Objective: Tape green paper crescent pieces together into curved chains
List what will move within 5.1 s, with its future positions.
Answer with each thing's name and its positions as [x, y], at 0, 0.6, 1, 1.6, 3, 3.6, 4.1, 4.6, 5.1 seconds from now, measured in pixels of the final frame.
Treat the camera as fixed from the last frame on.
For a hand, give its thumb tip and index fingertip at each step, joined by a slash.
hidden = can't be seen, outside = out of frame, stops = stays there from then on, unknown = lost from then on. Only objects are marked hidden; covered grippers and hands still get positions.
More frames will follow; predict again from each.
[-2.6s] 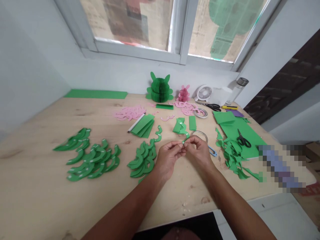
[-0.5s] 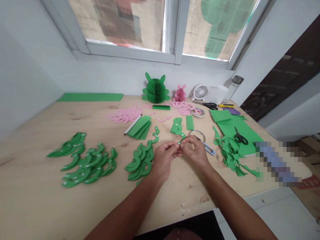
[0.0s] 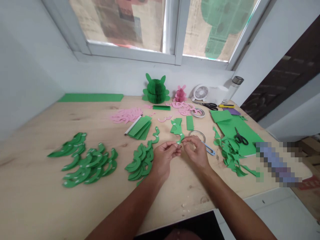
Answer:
wavy green paper piece with tape dots: [181, 135] [184, 137] [184, 138] [183, 135] [88, 169] hidden hidden hidden hidden
left hand: [180, 145]/[178, 144] [181, 147]/[180, 146] [181, 148]/[181, 148] [183, 149]/[182, 151] [87, 178]/[79, 192] [112, 186]/[116, 182] [133, 173]/[138, 166] [126, 172]/[129, 169] [123, 172]/[123, 166]

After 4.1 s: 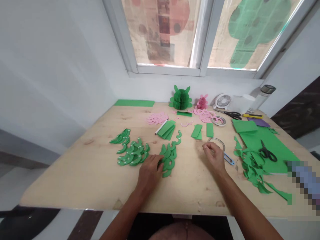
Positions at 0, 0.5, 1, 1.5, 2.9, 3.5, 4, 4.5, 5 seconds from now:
left hand: [160, 164]/[165, 160] [156, 162]/[158, 160] [156, 161]/[155, 157] [187, 172]/[191, 170] [188, 164]/[190, 163] [194, 158]/[192, 160] [193, 160]/[193, 161] [198, 156]/[196, 161] [198, 156]/[197, 161]
right hand: [205, 147]/[203, 148] [205, 147]/[203, 149] [205, 147]/[203, 149] [205, 147]/[203, 150] [203, 148]/[201, 151] [203, 148]/[201, 151] [203, 148]/[201, 151] [202, 148]/[201, 151] [213, 142]/[209, 144]

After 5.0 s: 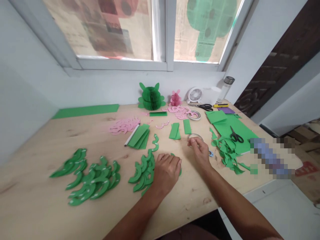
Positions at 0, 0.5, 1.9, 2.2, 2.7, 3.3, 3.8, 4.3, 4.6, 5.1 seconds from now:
left hand: [180, 160]/[179, 165] [170, 163]/[181, 150] [174, 161]/[177, 158] [172, 160]/[175, 158] [172, 161]/[175, 158] [171, 162]/[175, 160] [172, 161]/[176, 160] [175, 160]/[177, 161] stops
right hand: [192, 140]/[188, 143] [203, 134]/[201, 128] [184, 138]/[181, 135] [185, 140]/[181, 136] [179, 144]/[176, 137] [172, 141]/[171, 138] [182, 137]/[179, 135] [199, 177]/[191, 169] [194, 180]/[188, 173] [194, 181]/[188, 172]

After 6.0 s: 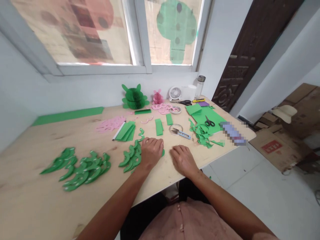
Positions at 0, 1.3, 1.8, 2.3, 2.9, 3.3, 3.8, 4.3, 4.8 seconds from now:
left hand: [162, 143]/[163, 144] [159, 142]/[162, 141] [159, 142]/[162, 142] [159, 142]/[161, 142] [159, 142]/[162, 142] [159, 142]/[162, 143] [151, 137]/[153, 137] [148, 137]/[151, 134] [155, 140]/[159, 139]
right hand: [173, 157]/[170, 154] [228, 135]/[235, 126] [227, 135]/[234, 126] [227, 135]/[233, 126] [227, 134]/[235, 125] [227, 133]/[235, 124] [178, 137]/[175, 133] [160, 150]/[155, 141] [161, 149]/[156, 141]

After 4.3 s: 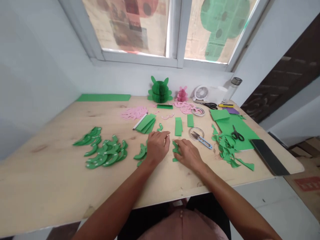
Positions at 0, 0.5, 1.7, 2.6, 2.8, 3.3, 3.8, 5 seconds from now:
wavy green paper piece: [176, 151] [177, 154] [174, 152] [169, 151] [171, 152] [175, 151] [178, 148] [177, 148]
left hand: [168, 137]/[171, 134] [175, 142]/[179, 141] [175, 163]/[176, 161] [164, 159]/[168, 158] [164, 159]/[168, 157] [173, 164]/[177, 162] [177, 150]/[180, 145] [177, 149]/[180, 146]
right hand: [177, 153]/[173, 142] [178, 152]/[174, 143] [181, 150]/[176, 141] [180, 148]/[176, 141] [179, 148]/[176, 142] [177, 148]/[176, 141] [180, 145]/[180, 139] [180, 144]/[180, 138]

